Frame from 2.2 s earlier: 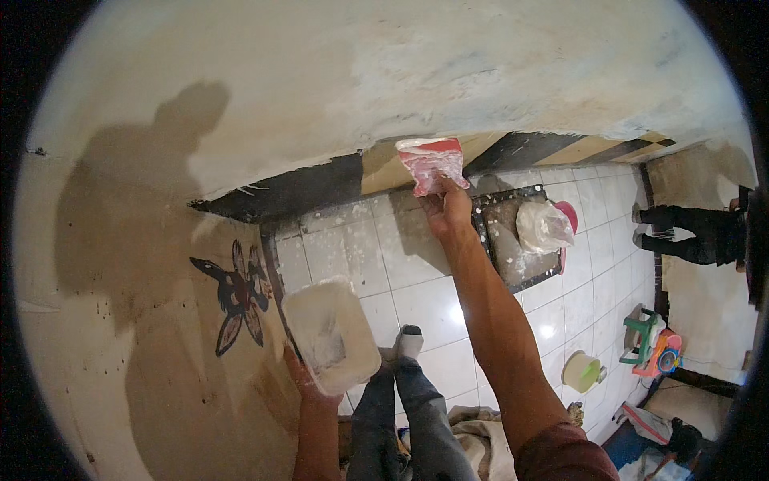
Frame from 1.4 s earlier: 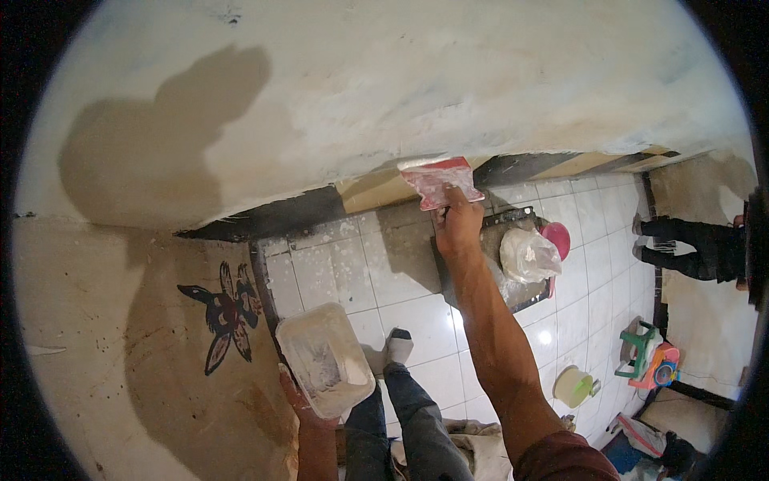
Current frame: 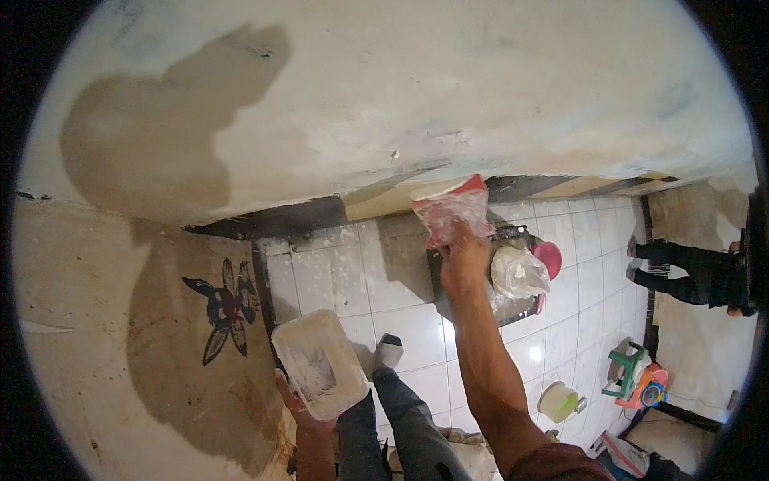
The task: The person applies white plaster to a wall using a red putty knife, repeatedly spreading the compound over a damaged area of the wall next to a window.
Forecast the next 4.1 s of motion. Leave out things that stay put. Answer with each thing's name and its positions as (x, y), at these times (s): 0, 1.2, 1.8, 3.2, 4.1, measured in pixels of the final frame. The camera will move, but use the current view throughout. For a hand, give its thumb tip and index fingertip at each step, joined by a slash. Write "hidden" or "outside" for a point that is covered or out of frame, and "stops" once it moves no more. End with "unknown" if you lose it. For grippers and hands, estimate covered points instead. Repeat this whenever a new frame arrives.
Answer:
red putty knife: (453, 210) (419, 170) (410, 233) (481, 191) (399, 223)
white plastic plaster tub: (320, 364) (313, 377) (323, 373) (298, 371) (301, 371)
left hand: (279, 374)/(299, 348) (268, 390)/(288, 358) (279, 384)/(299, 355) (257, 376)/(283, 353) (266, 375)/(285, 356)
right hand: (455, 221)/(454, 212) (412, 184)/(418, 168) (407, 238)/(398, 230) (466, 208)/(476, 204) (398, 238)/(400, 216)

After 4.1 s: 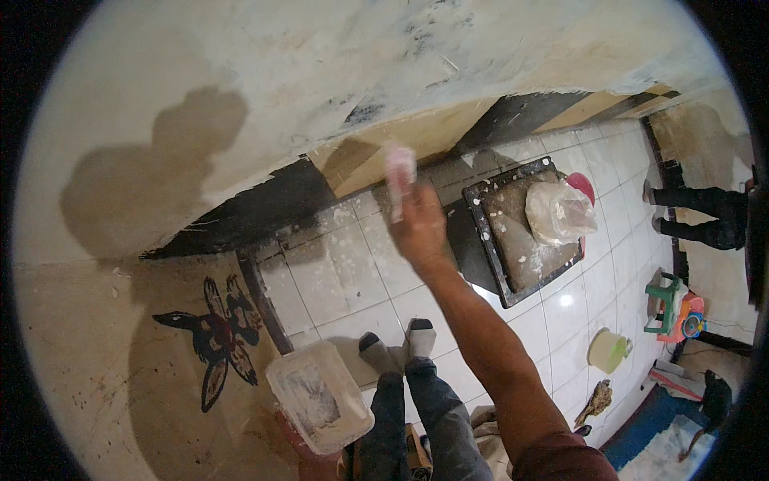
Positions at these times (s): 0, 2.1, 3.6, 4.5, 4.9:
red putty knife: (400, 177) (354, 119) (372, 68) (388, 171) (435, 56)
white plastic plaster tub: (318, 396) (322, 390) (318, 399) (346, 399) (350, 399)
left hand: (277, 410)/(295, 381) (319, 403)/(308, 384) (286, 427)/(300, 397) (308, 418)/(322, 385) (314, 419)/(326, 389)
right hand: (404, 198)/(399, 166) (321, 160)/(349, 126) (332, 86)/(377, 69) (381, 201)/(388, 159) (386, 116)/(398, 72)

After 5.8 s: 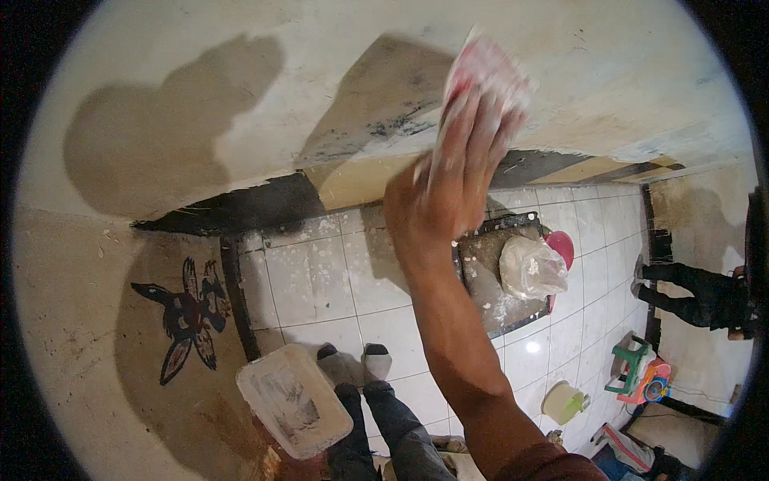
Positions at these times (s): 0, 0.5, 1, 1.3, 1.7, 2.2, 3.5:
red putty knife: (487, 84) (590, 144) (367, 182) (417, 134) (409, 220) (265, 213) (368, 209)
white plastic plaster tub: (293, 400) (293, 397) (294, 404) (292, 407) (286, 409) (287, 407) (258, 408)
left hand: (255, 409)/(270, 379) (258, 404)/(269, 378) (255, 416)/(272, 388) (252, 420)/(270, 391) (243, 426)/(262, 394) (243, 421)/(263, 389) (219, 416)/(235, 390)
right hand: (392, 152)/(423, 100) (564, 141)/(595, 109) (357, 220)/(354, 195) (369, 179)/(389, 157) (391, 239)/(401, 234) (273, 252)/(266, 244) (366, 211)/(370, 205)

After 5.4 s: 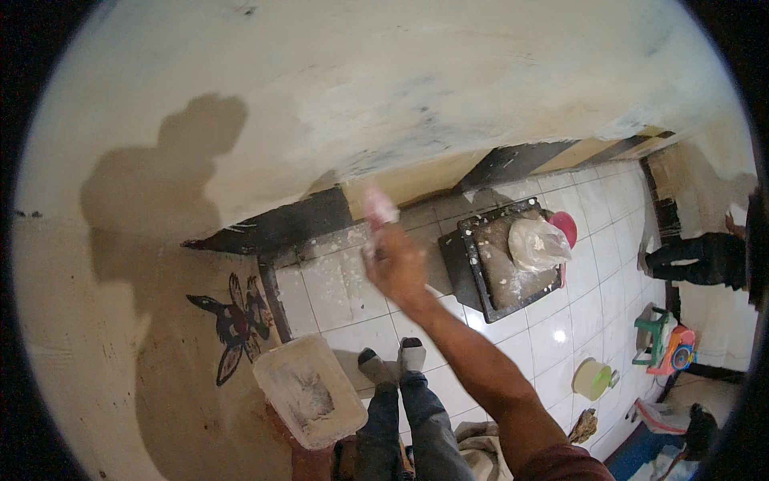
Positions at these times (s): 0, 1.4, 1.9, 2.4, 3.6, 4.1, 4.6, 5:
red putty knife: (380, 212) (461, 162) (401, 208) (342, 224) (360, 225) (280, 219) (325, 205) (362, 143)
white plastic plaster tub: (309, 391) (300, 404) (296, 404) (295, 401) (303, 404) (296, 404) (301, 406) (309, 406)
left hand: (264, 401)/(284, 371) (263, 418)/(274, 390) (260, 416)/(273, 387) (256, 416)/(269, 385) (260, 417)/(271, 395) (259, 419)/(273, 387) (265, 419)/(273, 395) (273, 414)/(283, 388)
right hand: (362, 249)/(367, 238) (449, 159)/(455, 160) (399, 209)/(405, 202) (335, 243)/(339, 240) (351, 235)/(358, 235) (289, 225)/(294, 226) (340, 214)/(345, 207) (364, 136)/(370, 139)

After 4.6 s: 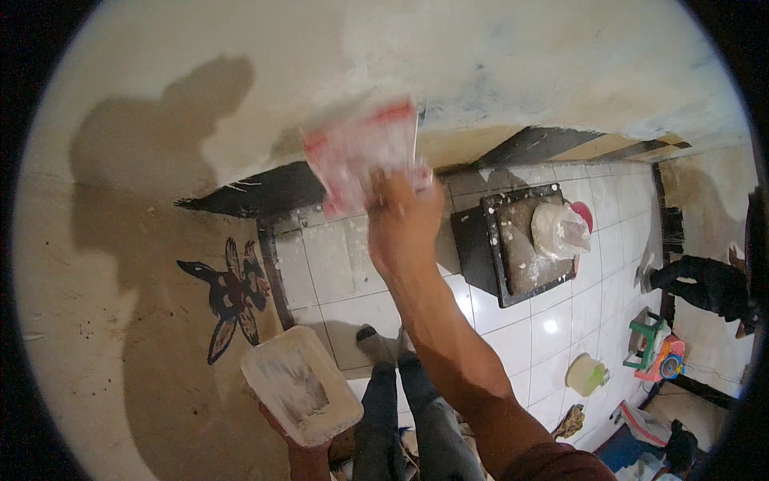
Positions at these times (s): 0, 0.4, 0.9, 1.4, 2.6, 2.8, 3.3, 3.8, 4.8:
red putty knife: (364, 156) (408, 95) (484, 134) (461, 168) (486, 142) (499, 105) (461, 102) (507, 86) outside
white plastic plaster tub: (300, 385) (312, 387) (330, 383) (329, 383) (337, 375) (332, 380) hidden hidden (342, 390)
left hand: (261, 398)/(270, 371) (271, 396)/(283, 365) (297, 399)/(311, 366) (292, 400)/(307, 365) (295, 396)/(311, 356) (301, 397)/(310, 366) unknown
right hand: (381, 168)/(387, 161) (412, 88)/(416, 93) (466, 131)/(467, 134) (464, 164)/(464, 162) (509, 129)/(506, 128) (512, 124)/(515, 122) (435, 121)/(453, 115) (464, 121)/(470, 123) (441, 70)/(440, 67)

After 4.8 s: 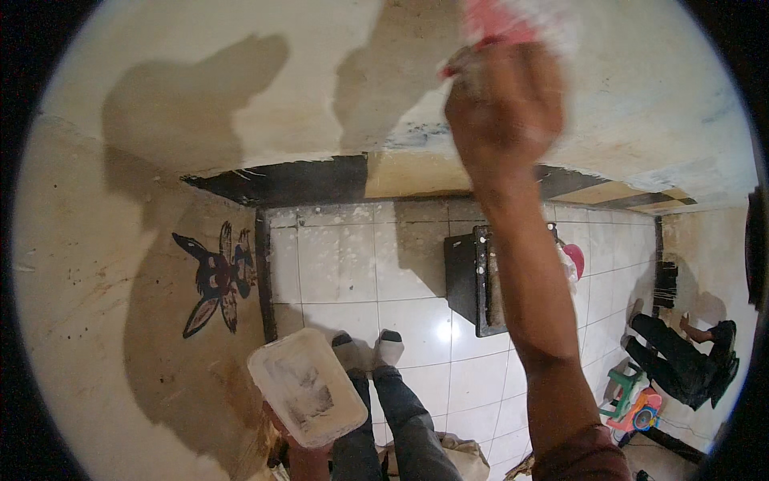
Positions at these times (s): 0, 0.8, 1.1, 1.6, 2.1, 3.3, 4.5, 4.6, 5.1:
red putty knife: (511, 24) (434, 138) (511, 177) (438, 124) (517, 153) (508, 180) (381, 198) (420, 194) outside
white plastic plaster tub: (306, 387) hidden hidden hidden (271, 377) (268, 386) (267, 374) (273, 373) (274, 383)
right hand: (446, 95)/(445, 91) (418, 168)/(417, 154) (485, 174)/(487, 184) (392, 146)/(409, 142) (504, 153)/(512, 158) (482, 185)/(487, 191) (377, 202)/(375, 196) (429, 186)/(429, 181) (485, 69)/(482, 44)

